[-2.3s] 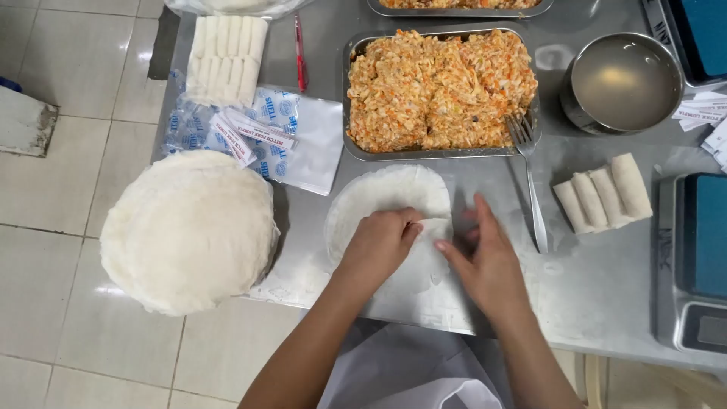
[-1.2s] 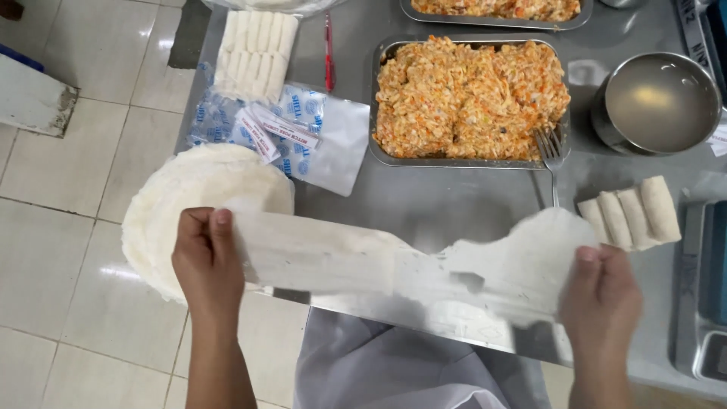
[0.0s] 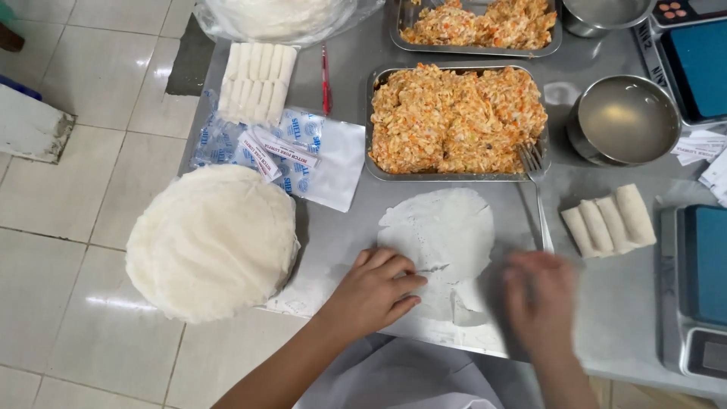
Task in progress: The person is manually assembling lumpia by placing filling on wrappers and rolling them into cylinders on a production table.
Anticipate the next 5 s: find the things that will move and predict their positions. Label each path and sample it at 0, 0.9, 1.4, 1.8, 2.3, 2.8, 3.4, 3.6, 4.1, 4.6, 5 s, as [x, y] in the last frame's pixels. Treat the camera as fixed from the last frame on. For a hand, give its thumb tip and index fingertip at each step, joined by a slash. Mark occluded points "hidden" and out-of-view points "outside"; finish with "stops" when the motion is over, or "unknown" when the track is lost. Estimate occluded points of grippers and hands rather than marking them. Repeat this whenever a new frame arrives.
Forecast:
thin white lumpia wrapper: [441, 250] [423, 242] [423, 237] [423, 237] [423, 237] [423, 237] [415, 257] [410, 247] [405, 263] [398, 259] [400, 266]
metal fork: [538, 199] [539, 194] [561, 200] [506, 168] [474, 242] [471, 298] [548, 166] [562, 200] stops
dollop of orange filling: hidden hidden hidden hidden [418, 227] [410, 267] [408, 302] [408, 302] [391, 308] stops
left hand: [416, 298]/[420, 286] [503, 283]/[485, 260] [373, 203]/[363, 169] [431, 297]/[418, 303] [404, 298]/[400, 299] [410, 297]/[408, 296] [406, 288]/[402, 291] [405, 258]/[410, 256] [393, 306]/[392, 291] [358, 286]/[367, 282] [377, 301]/[404, 299]
right hand: [513, 276]/[511, 259] [536, 242]/[551, 206] [591, 249]/[580, 220] [553, 193]/[517, 164] [530, 275]/[498, 251] [514, 321]/[487, 304] [576, 201]/[561, 175] [433, 271]/[424, 261] [416, 306]/[416, 289] [389, 293]/[383, 285] [424, 312]/[424, 286]

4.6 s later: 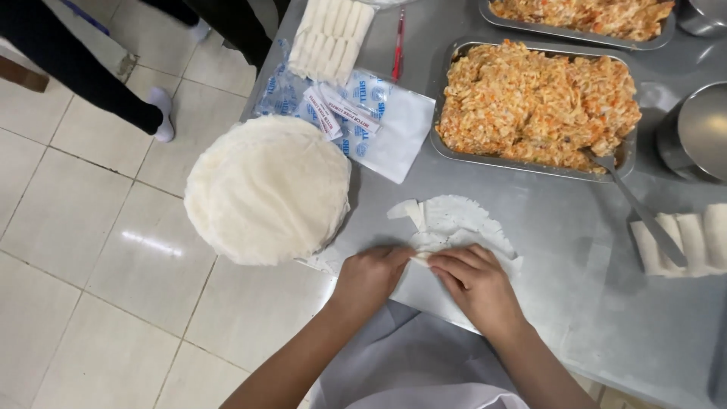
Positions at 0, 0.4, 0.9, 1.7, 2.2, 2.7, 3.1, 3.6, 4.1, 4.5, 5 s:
thin white lumpia wrapper: [449, 236] [450, 243] [463, 250] [471, 257] [452, 278] [483, 248] [488, 256] [496, 250] [498, 251] [474, 167] [477, 246]
dollop of orange filling: [455, 278] [458, 279] hidden hidden hidden hidden [515, 288] [521, 257] [531, 210] [543, 154] [533, 215]
left hand: [400, 258]/[410, 255] [420, 275]/[451, 276] [453, 287]/[478, 266] [450, 288]/[446, 293] [475, 273]/[478, 270] [457, 278]/[467, 267] [470, 295]/[480, 278] [484, 286]/[481, 285] [473, 290]/[498, 287] [446, 172]/[472, 154] [460, 295]/[483, 289]
right hand: [433, 270]/[428, 260] [464, 295]/[469, 269] [468, 306]/[465, 296] [460, 303]/[451, 287] [462, 307]/[449, 293] [469, 299]/[481, 282] [508, 294]/[511, 294] [494, 295]/[493, 288] [569, 268]/[564, 239] [673, 162]/[690, 155] [484, 316]/[478, 244]

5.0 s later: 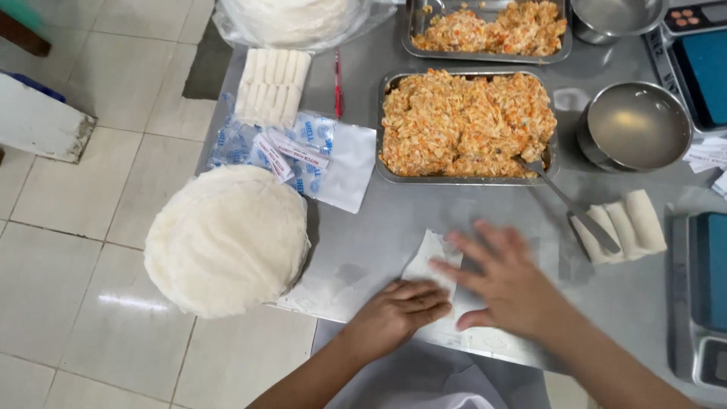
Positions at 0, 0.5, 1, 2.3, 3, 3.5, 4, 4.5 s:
thin white lumpia wrapper: [434, 267] [442, 259] [451, 267] [449, 266] [453, 257] [450, 260] [457, 257] [454, 239]
dollop of orange filling: [428, 242] [445, 275] [459, 302] hidden hidden hidden hidden hidden
left hand: [429, 317]/[448, 307] [433, 290]/[435, 282] [445, 297]/[452, 286] [442, 306]/[448, 294] [441, 267]/[444, 260] [440, 267]/[447, 248] [444, 262]/[449, 252] [447, 244]/[455, 229]
right hand: [457, 333]/[435, 264] [446, 311]/[449, 290] [473, 306]/[473, 297] [458, 300]/[456, 289] [449, 286]/[444, 267] [458, 276]/[453, 252] [465, 272]/[462, 257] [461, 253]/[457, 234]

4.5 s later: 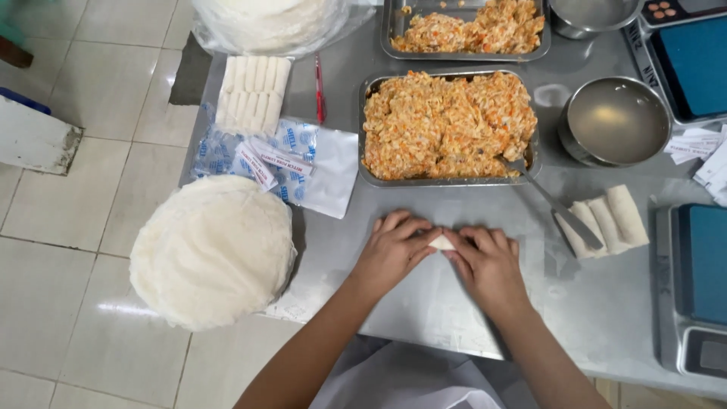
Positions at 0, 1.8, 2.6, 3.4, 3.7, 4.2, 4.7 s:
thin white lumpia wrapper: [442, 242] hidden [631, 219] stops
metal fork: [551, 200] [551, 200] [551, 200] [548, 177] [514, 168] [502, 176] [448, 268]
thin white lumpia wrapper: hidden hidden [441, 247] [421, 247] [411, 248] stops
dollop of orange filling: hidden hidden hidden hidden hidden [470, 171] [401, 267]
left hand: [434, 247]/[442, 232] [275, 250]/[256, 240] [419, 303]/[414, 301] [409, 218]/[400, 197] [439, 264]/[435, 237] [407, 197]/[395, 201] [391, 306]/[390, 292]

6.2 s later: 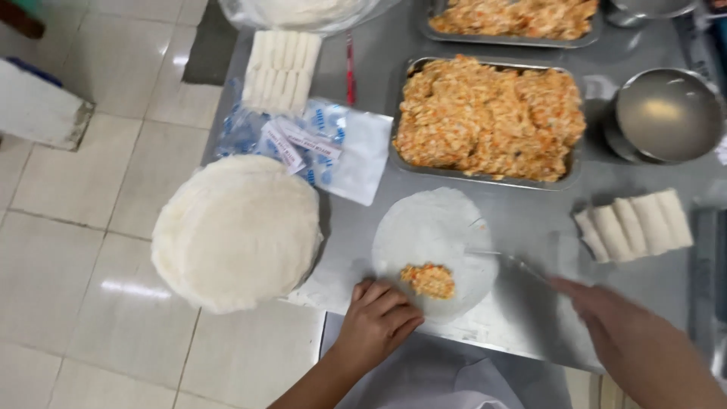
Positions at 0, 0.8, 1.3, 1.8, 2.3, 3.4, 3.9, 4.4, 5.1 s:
thin white lumpia wrapper: [675, 219] [675, 219] [675, 219] [675, 219] [672, 215] [660, 267] hidden hidden hidden
metal fork: [525, 267] [570, 213] stops
thin white lumpia wrapper: [435, 254] [435, 254] [435, 254] [435, 254] [435, 254] [435, 254] [435, 254] [435, 254] [440, 236]
bunch of rolled lumpia: [633, 226] [633, 226] [633, 226] [633, 226] [641, 223] [639, 268] [709, 340] outside outside
left hand: [424, 312]/[418, 313] [493, 290]/[498, 261] [557, 303]/[562, 248] [572, 303]/[572, 246] [581, 243]/[601, 202] [580, 278]/[619, 250] [647, 389]/[688, 314] outside [422, 280]/[435, 264]
right hand: [586, 314]/[555, 279] [677, 270]/[659, 238] outside outside [639, 254]/[673, 214] [600, 302]/[633, 250] [632, 371]/[690, 319] outside [451, 294]/[438, 266]

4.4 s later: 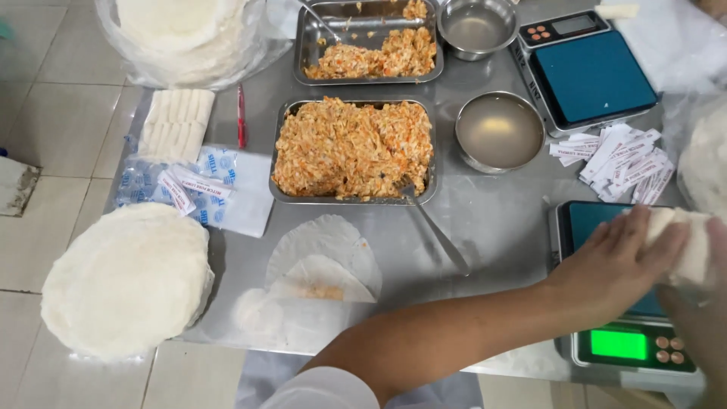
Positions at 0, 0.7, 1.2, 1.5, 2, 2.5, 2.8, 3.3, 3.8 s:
metal fork: [434, 226] [434, 226] [434, 226] [434, 226] [408, 177] [364, 238] [376, 316] [363, 279] [429, 216]
bunch of rolled lumpia: [679, 244] [599, 255] [599, 255] hidden hidden hidden hidden hidden hidden
dollop of orange filling: [321, 292] [316, 297] [311, 302] [297, 298] [297, 298] [297, 298] [301, 287] stops
left hand: [624, 270]/[681, 234] [305, 303]/[317, 286] [310, 305]/[313, 291] [291, 279]/[297, 263] [318, 288]/[322, 282] [300, 329]/[307, 335] [307, 327]/[309, 321] [309, 332]/[305, 333] [325, 255]/[334, 230]
right hand: [659, 278]/[713, 227] [334, 313]/[317, 288] [324, 306]/[322, 300] [385, 254]/[383, 251] [434, 193]/[422, 182] [391, 255]/[381, 241] [418, 355]/[390, 320] [408, 327]/[373, 285] [346, 270]/[342, 264]

